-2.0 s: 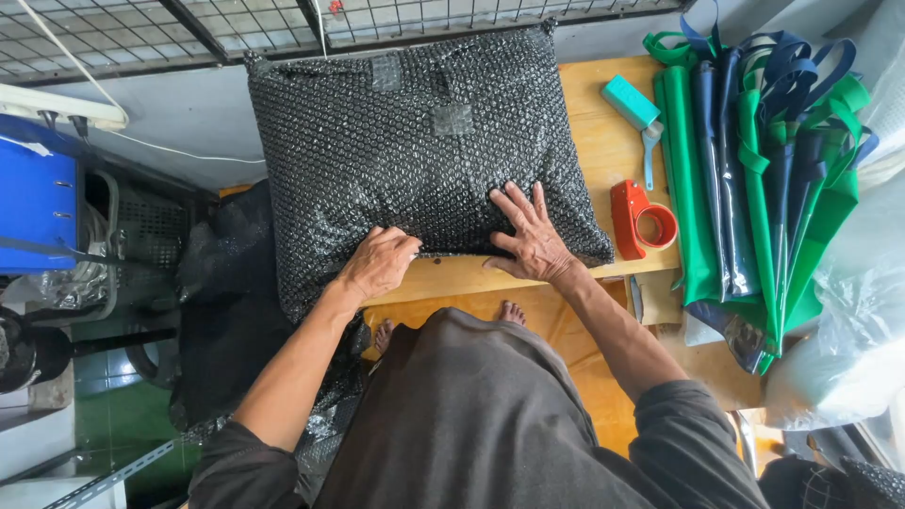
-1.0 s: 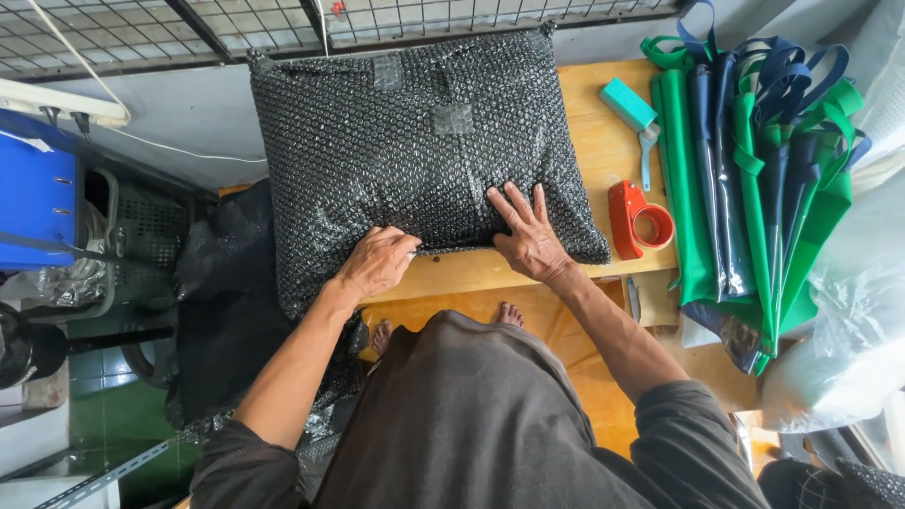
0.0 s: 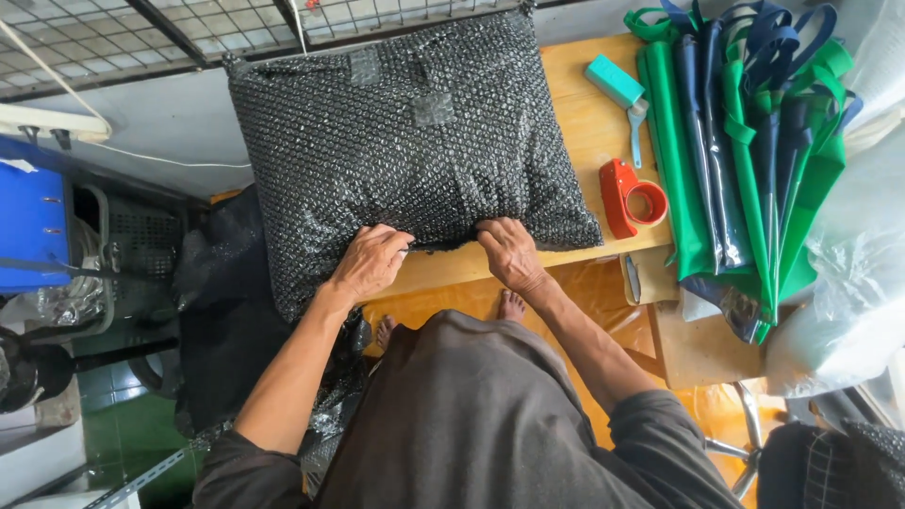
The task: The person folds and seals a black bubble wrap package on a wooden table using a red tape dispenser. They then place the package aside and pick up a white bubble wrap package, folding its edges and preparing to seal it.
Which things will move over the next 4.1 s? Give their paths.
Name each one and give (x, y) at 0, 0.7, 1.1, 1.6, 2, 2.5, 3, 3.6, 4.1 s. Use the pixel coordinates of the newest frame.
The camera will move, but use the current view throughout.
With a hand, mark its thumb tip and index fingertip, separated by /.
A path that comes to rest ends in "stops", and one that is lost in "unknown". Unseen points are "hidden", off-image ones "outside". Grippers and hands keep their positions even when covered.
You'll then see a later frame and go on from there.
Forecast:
left hand: (400, 254)/(406, 247) (398, 244)/(399, 241) (396, 236)/(401, 234) (396, 237)/(399, 233) (397, 236)/(400, 234) (396, 238)/(405, 239) (472, 223)/(455, 220) (482, 231)/(467, 223) (469, 230)/(455, 228)
right hand: (488, 237)/(483, 244) (476, 218)/(483, 212) (480, 218)/(480, 223) (485, 217)/(477, 225) (477, 212)/(473, 218) (484, 236)/(478, 243) (491, 247)/(484, 256) (492, 252)/(486, 258) (497, 252)/(488, 259)

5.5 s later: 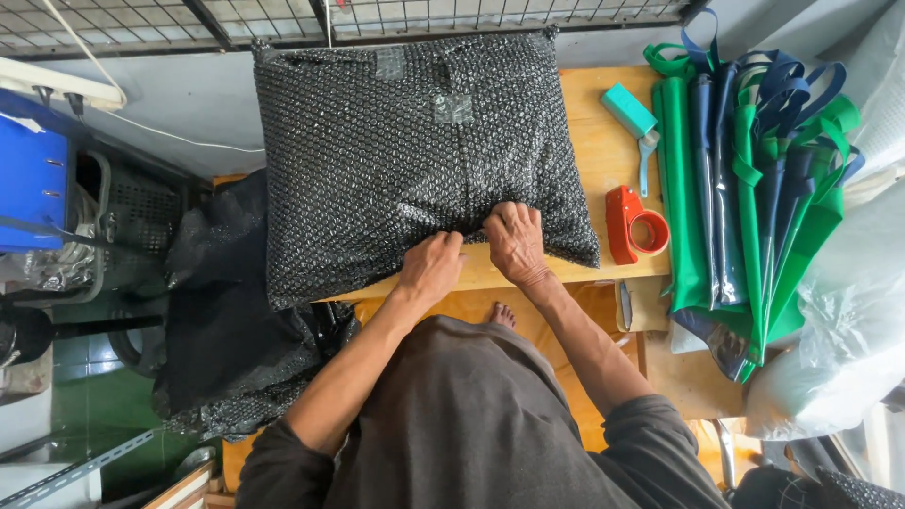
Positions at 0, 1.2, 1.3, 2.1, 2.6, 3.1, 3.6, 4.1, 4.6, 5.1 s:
left hand: (466, 259)/(458, 247) (378, 270)/(385, 263) (375, 271)/(385, 265) (377, 255)/(373, 255) (376, 240)/(366, 249) (421, 250)/(411, 238) (415, 233)/(414, 232) (419, 225)/(418, 217) stops
right hand: (486, 224)/(491, 230) (486, 229)/(492, 229) (487, 230)/(492, 228) (482, 224)/(493, 224) (481, 223)/(491, 217) (481, 217)/(490, 219) (484, 218)/(492, 221) (538, 247)/(542, 239) (624, 281)/(603, 282) (620, 277)/(607, 280)

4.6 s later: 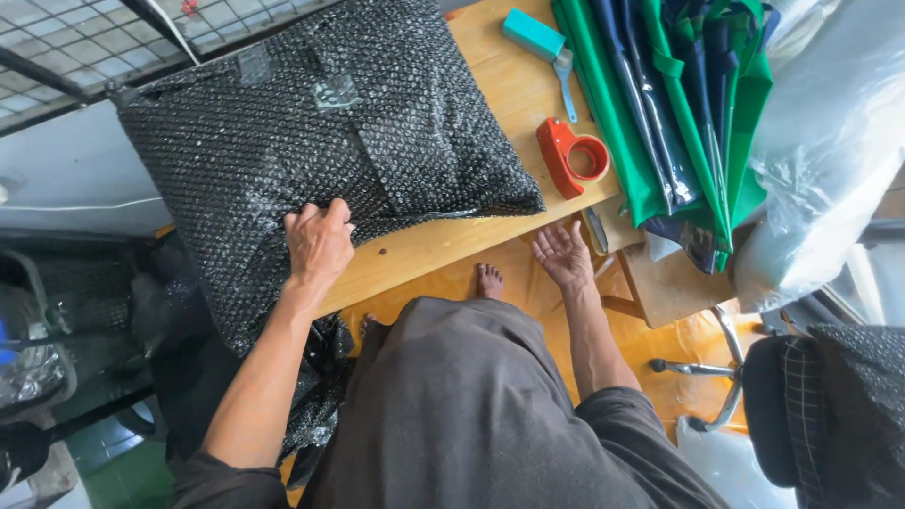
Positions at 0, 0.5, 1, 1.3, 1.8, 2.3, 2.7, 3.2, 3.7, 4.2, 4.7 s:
strip of clear tape: hidden hidden hidden (564, 233) (507, 270) (418, 252) (354, 240) (360, 238) (367, 229) (359, 225) (348, 213)
left hand: (348, 227)/(342, 221) (344, 230)/(344, 225) (344, 232)/(346, 226) (345, 232)/(346, 226) (351, 237)/(350, 234) (355, 238)/(361, 232) (356, 239)/(354, 241) (360, 241)/(348, 242) (361, 239)/(355, 237) (357, 228)/(345, 234) (347, 208)/(297, 187)
right hand: (577, 218)/(559, 224) (571, 216)/(560, 221) (567, 226)/(564, 226) (568, 232)/(574, 236) (487, 277)/(497, 269) (368, 247)/(383, 251) (349, 231)/(358, 238) (367, 228)/(349, 196) (373, 235)/(383, 225) (357, 219)/(376, 218) (350, 207)/(374, 163)

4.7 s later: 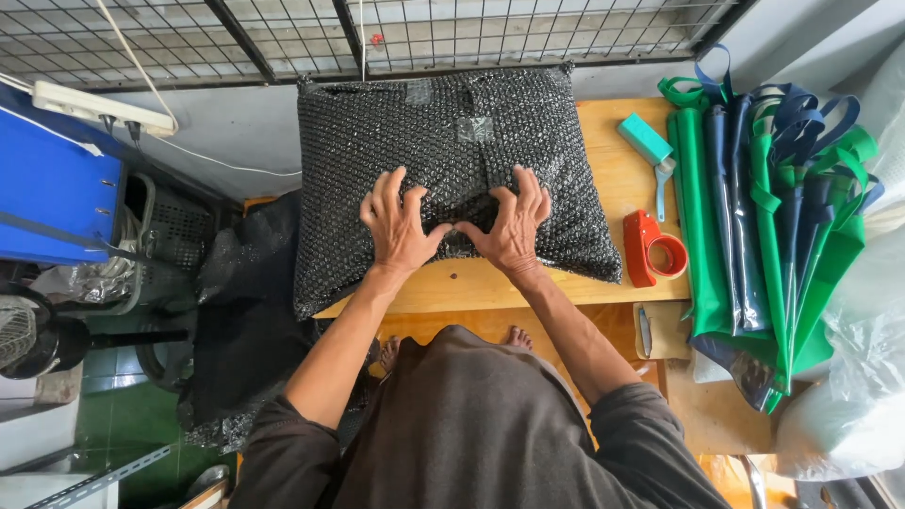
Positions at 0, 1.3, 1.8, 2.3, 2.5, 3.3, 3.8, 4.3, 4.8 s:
left hand: (451, 225)/(422, 194) (448, 220)/(416, 197) (445, 221)/(418, 197) (445, 223)/(417, 198) (442, 230)/(419, 201) (512, 255)/(508, 260) (507, 253)/(505, 258) (527, 274)/(528, 266) (565, 276)/(567, 274)
right hand: (455, 225)/(494, 194) (449, 222)/(485, 182) (461, 264)/(477, 203) (454, 262)/(468, 224) (490, 265)/(516, 224) (566, 266)/(562, 265) (587, 260)/(594, 260) (561, 280)/(569, 280) (575, 296)/(591, 289)

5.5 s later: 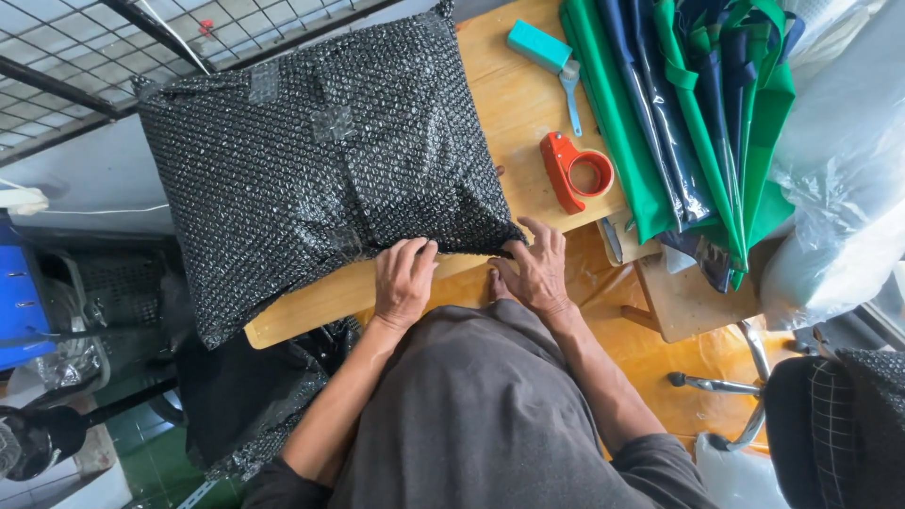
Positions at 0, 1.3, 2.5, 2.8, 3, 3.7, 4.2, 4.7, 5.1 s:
red tape dispenser: (573, 171) (573, 171) (573, 171) (573, 171) (573, 171) (573, 171) (567, 185) (494, 289) (473, 294)
left hand: (434, 259)/(434, 245) (383, 244)/(368, 235) (392, 265)/(405, 250) (391, 255)/(399, 244) (395, 249)/(399, 242) (408, 235)/(406, 234) (427, 234)/(406, 233) (415, 232)/(459, 220) (445, 252)/(448, 238)
right hand: (490, 258)/(509, 248) (406, 250)/(417, 250) (420, 257)/(414, 260) (426, 246)/(421, 246) (434, 243)/(442, 214) (469, 195)/(499, 170) (552, 194)/(573, 195) (492, 313)/(496, 303) (478, 320)/(489, 309)

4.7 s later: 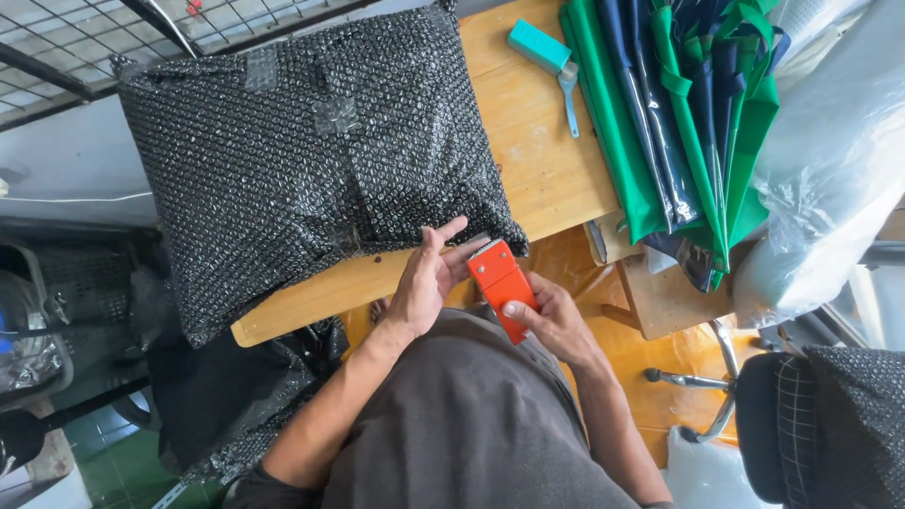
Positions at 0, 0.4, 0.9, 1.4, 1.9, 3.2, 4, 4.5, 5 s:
red tape dispenser: (502, 287) (479, 292) (476, 297) (489, 296) (577, 191) (588, 185) stops
strip of clear tape: hidden hidden hidden hidden (502, 250) (504, 278) hidden hidden hidden
left hand: (422, 228)/(463, 217) (448, 249)/(449, 235) (436, 243)/(435, 229) (486, 282)/(492, 252) (479, 286)/(475, 216) (509, 306)/(495, 232) (483, 235)/(484, 235) (486, 236)/(477, 228) (481, 239)/(480, 220)
right hand: (497, 311)/(501, 300) (480, 317)/(490, 307) (471, 335)/(493, 313) (466, 322)/(486, 312) (550, 211)/(578, 214) (512, 287)/(520, 290) (509, 285)/(523, 288) (490, 239)/(500, 245) (492, 238)/(503, 209)

